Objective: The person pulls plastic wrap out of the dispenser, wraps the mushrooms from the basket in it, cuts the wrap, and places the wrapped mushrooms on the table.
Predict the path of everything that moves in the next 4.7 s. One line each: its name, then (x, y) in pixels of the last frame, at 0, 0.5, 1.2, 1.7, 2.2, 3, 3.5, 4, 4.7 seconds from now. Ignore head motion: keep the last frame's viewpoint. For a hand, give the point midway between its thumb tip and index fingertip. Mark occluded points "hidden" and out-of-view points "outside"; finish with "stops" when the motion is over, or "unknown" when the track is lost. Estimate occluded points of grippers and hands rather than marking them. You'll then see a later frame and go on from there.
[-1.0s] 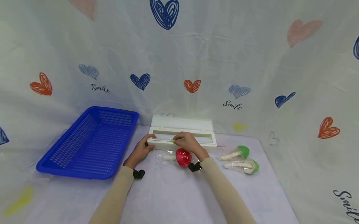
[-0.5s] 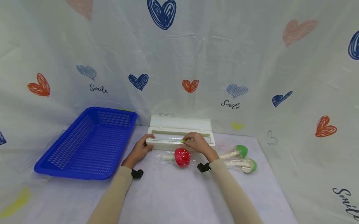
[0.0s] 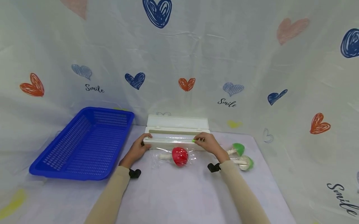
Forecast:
red-capped mushroom in clear plastic wrap: (176, 156) (176, 156) (176, 156) (176, 156) (177, 155) (176, 165) (176, 161) (175, 161) (176, 157)
small green cutter slider: (194, 141) (197, 141) (210, 141) stops
left hand: (149, 142) (148, 142) (149, 141) (147, 138) (166, 160) (163, 172) (161, 166) (158, 162) (158, 163)
right hand: (193, 143) (197, 143) (210, 142) (198, 149) (181, 160) (184, 164) (183, 158) (185, 160) (184, 155)

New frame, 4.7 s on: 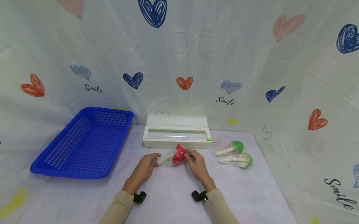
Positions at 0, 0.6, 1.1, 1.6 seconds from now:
red-capped mushroom in clear plastic wrap: (175, 156) (179, 160) (185, 160) (212, 169)
left hand: (157, 161) (165, 168) (168, 164) (190, 171)
right hand: (183, 153) (189, 156) (195, 161) (221, 168)

